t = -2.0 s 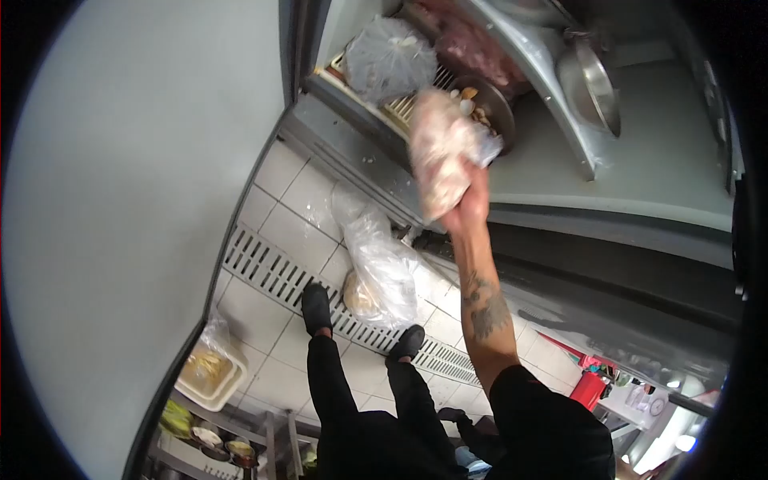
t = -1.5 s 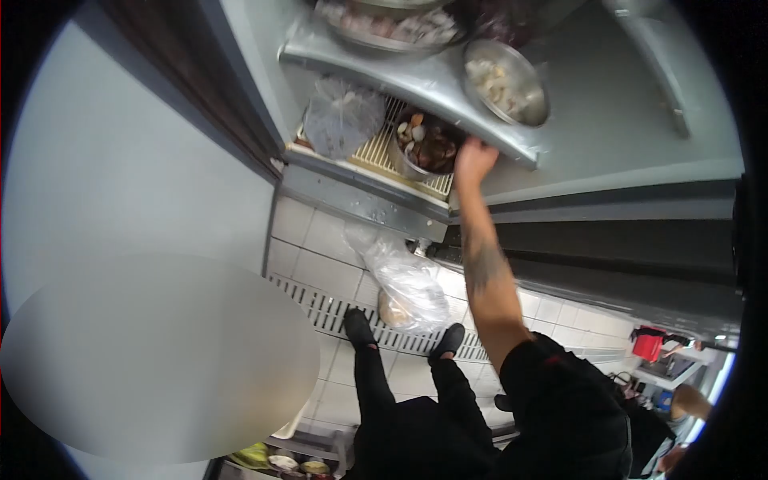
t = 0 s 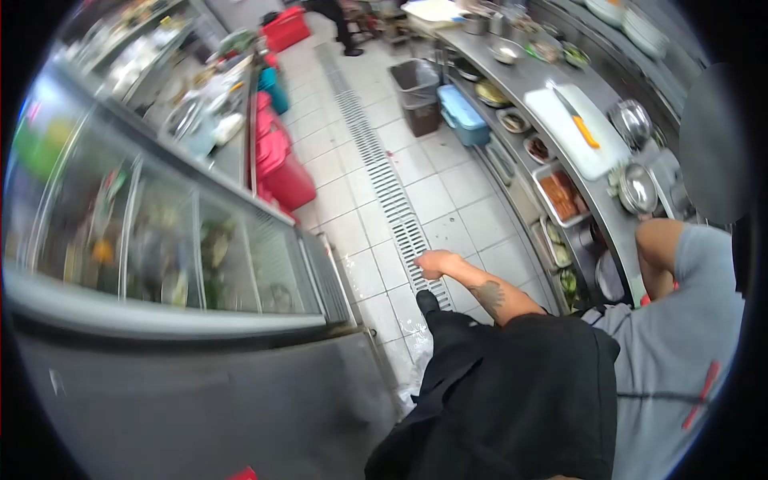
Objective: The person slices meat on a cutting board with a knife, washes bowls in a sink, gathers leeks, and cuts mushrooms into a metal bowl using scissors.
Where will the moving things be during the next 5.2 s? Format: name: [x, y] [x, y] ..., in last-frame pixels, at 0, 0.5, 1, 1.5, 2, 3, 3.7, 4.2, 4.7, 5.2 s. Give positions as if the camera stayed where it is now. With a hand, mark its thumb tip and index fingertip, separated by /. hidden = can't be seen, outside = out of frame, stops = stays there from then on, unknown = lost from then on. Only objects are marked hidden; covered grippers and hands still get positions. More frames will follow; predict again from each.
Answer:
pink cloth: hidden hidden hidden hidden hidden [611, 114] [602, 103] [567, 74] [559, 70] [553, 74]
small steel bowl with scraps: [505, 52] [505, 52] [505, 52] [505, 52] [505, 52] [505, 52] [505, 52] [506, 52] [478, 59] [475, 57]
left hand: [358, 378]/[361, 384] [343, 237]/[342, 242] [526, 68]/[528, 67] [609, 109]/[616, 110] [607, 113]/[613, 117] [541, 81]/[542, 81] [477, 77]/[476, 78] [497, 52]/[495, 57] [466, 58]/[466, 60] [463, 54]/[463, 57]
right hand: [426, 276]/[419, 267] [544, 170]/[544, 167] [620, 155]/[623, 154] [637, 150]/[641, 151] [633, 152]/[638, 153] [616, 111]/[619, 113] [592, 90]/[594, 92] [566, 67]/[567, 71] [554, 66]/[560, 67] [588, 118]/[593, 121]

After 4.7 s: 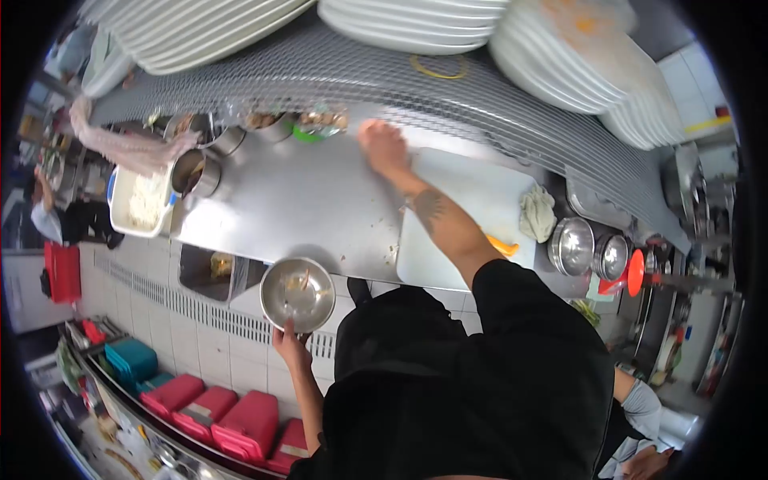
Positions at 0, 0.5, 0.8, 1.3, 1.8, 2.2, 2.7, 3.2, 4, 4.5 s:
pink cloth: [374, 136] [372, 154] stops
orange-handled knife: [494, 244] [494, 244] [471, 231] [526, 216] [484, 239] [475, 169] [474, 245] [466, 246] [500, 260] [486, 273]
small steel bowl with scraps: [298, 295] [289, 293] [317, 268] [333, 269] [329, 283] [325, 282] [318, 295] [318, 292] [308, 304] [298, 302]
left hand: [289, 317]/[287, 310] [280, 316]/[277, 309] [293, 286]/[297, 283] [308, 282]/[303, 273] [307, 302]/[305, 293] [304, 302]/[307, 297] [300, 314]/[302, 309] [298, 309]/[300, 305] [290, 317]/[296, 317] [280, 315]/[284, 310]
right hand: [365, 141]/[370, 126] [499, 240]/[503, 231] [487, 251]/[488, 234] [516, 214]/[518, 204] [496, 253]/[491, 238] [482, 187]/[478, 175] [492, 248]/[483, 236] [487, 250]/[481, 238] [499, 277]/[504, 266] [480, 291]/[487, 281]

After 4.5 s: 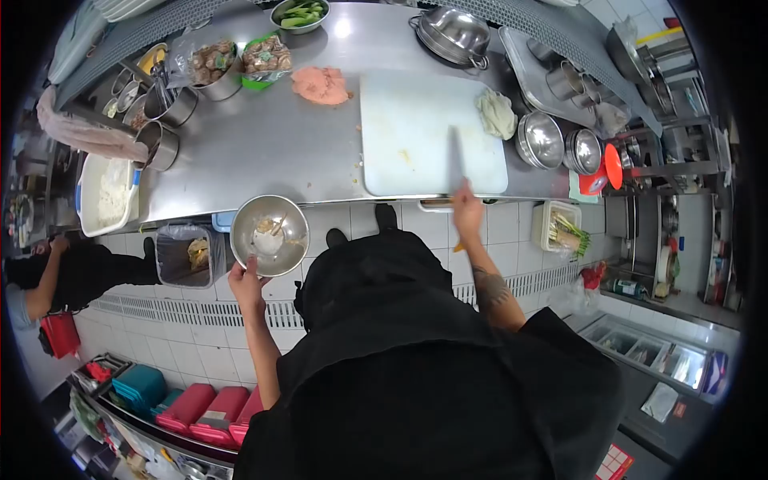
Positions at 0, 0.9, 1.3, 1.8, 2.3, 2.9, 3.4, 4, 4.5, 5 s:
pink cloth: [320, 85] [320, 85] [320, 85] [320, 85] [328, 87] [357, 100] [336, 119] [385, 123] [446, 150] [331, 41]
orange-handled knife: [458, 174] [366, 189] [289, 202] [411, 193] [461, 184] [412, 95] [441, 154] [489, 161] [467, 128] [467, 128]
small steel bowl with scraps: [269, 235] [253, 244] [266, 210] [243, 170] stops
left hand: [253, 254]/[257, 250] [242, 268]/[248, 266] [262, 244]/[263, 241] [233, 199]/[239, 201] [324, 84]/[319, 71] [358, 69]/[381, 54] [342, 96]/[358, 88] [441, 125]/[438, 118] [422, 118]/[411, 110] [238, 197]/[237, 204]
right hand: [457, 192]/[462, 182] [378, 196]/[377, 182] [325, 214]/[294, 205] [442, 216]/[426, 199] [475, 213]/[473, 188] [444, 131]/[437, 103] [470, 172]/[455, 147] [504, 179]/[501, 160] [475, 126]/[449, 114] [329, 45]/[331, 41]

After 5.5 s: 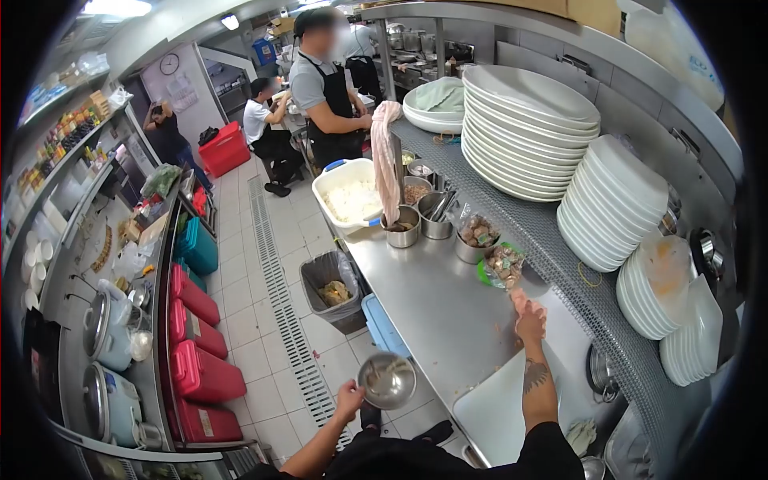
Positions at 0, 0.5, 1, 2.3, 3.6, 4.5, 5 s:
pink cloth: [524, 307] [486, 343] [411, 398] [455, 289] [494, 312] [507, 337] [442, 424]
small steel bowl with scraps: [386, 380] [421, 395] [410, 380] [320, 382] [308, 379] [288, 370] [265, 333]
left hand: [365, 389]/[361, 392] [405, 396]/[404, 397] [400, 395]/[399, 395] [308, 391]/[309, 391] [297, 392]/[297, 388] [277, 380]/[279, 374] [256, 344]/[257, 341]
right hand: [519, 317]/[532, 306] [477, 348]/[482, 332] [414, 396]/[412, 388] [436, 290]/[443, 280] [485, 327]/[491, 308] [481, 358]/[497, 350] [423, 422]/[429, 422]

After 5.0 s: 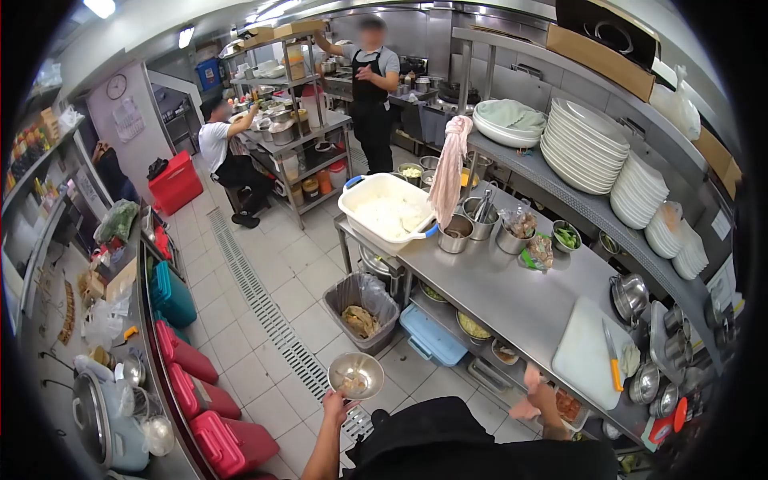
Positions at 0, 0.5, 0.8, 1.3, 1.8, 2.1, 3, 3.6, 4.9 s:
pink cloth: [529, 394] [539, 449] [526, 428] [549, 334] [537, 317] [537, 317] [537, 317] [537, 317] hidden
small steel bowl with scraps: [355, 376] [377, 367] [393, 357] [388, 368] [409, 358] [375, 372] [472, 412] outside hidden
left hand: [346, 393]/[345, 389] [368, 380]/[367, 377] [384, 371]/[382, 369] [384, 382]/[381, 376] [391, 374]/[390, 371] [358, 389]/[358, 384] [474, 434]/[477, 428] outside unknown
right hand: [533, 391]/[536, 389] [539, 435]/[540, 434] [537, 411]/[542, 409] [561, 324]/[568, 315] [472, 358]/[475, 349] [441, 385]/[442, 373] outside outside unknown

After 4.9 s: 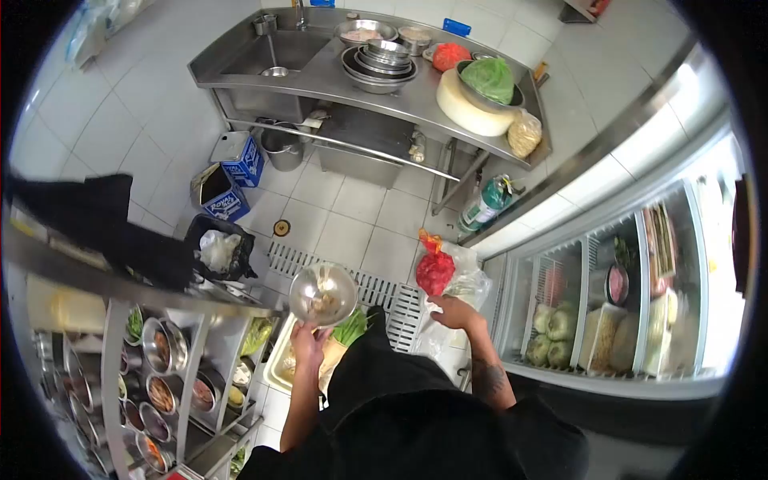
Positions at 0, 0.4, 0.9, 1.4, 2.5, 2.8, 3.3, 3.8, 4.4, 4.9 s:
small steel bowl with scraps: [323, 295] [305, 167] [251, 115] [234, 88] [302, 81] [302, 81] [302, 81] [302, 81] hidden hidden
stack of steel bowls: [379, 65] [379, 65] [379, 65] [379, 65] [379, 65] [379, 65] [379, 65] [381, 64] [372, 112] [348, 152]
left hand: [312, 321]/[310, 317] [293, 165]/[290, 165] [244, 93]/[244, 93] [222, 64]/[223, 66] [299, 39]/[302, 40] [295, 30]/[303, 31] [303, 29]/[301, 31] [290, 40]/[290, 40] [275, 65]/[277, 66] [308, 70]/[307, 73]
right hand: [432, 312]/[429, 298] [388, 164]/[384, 159] [287, 33]/[284, 41] [302, 25]/[297, 27] [289, 25]/[288, 28] [288, 24]/[288, 27] [317, 48]/[317, 53] [360, 73]/[359, 78] [358, 139]/[359, 143] [340, 183]/[341, 189]

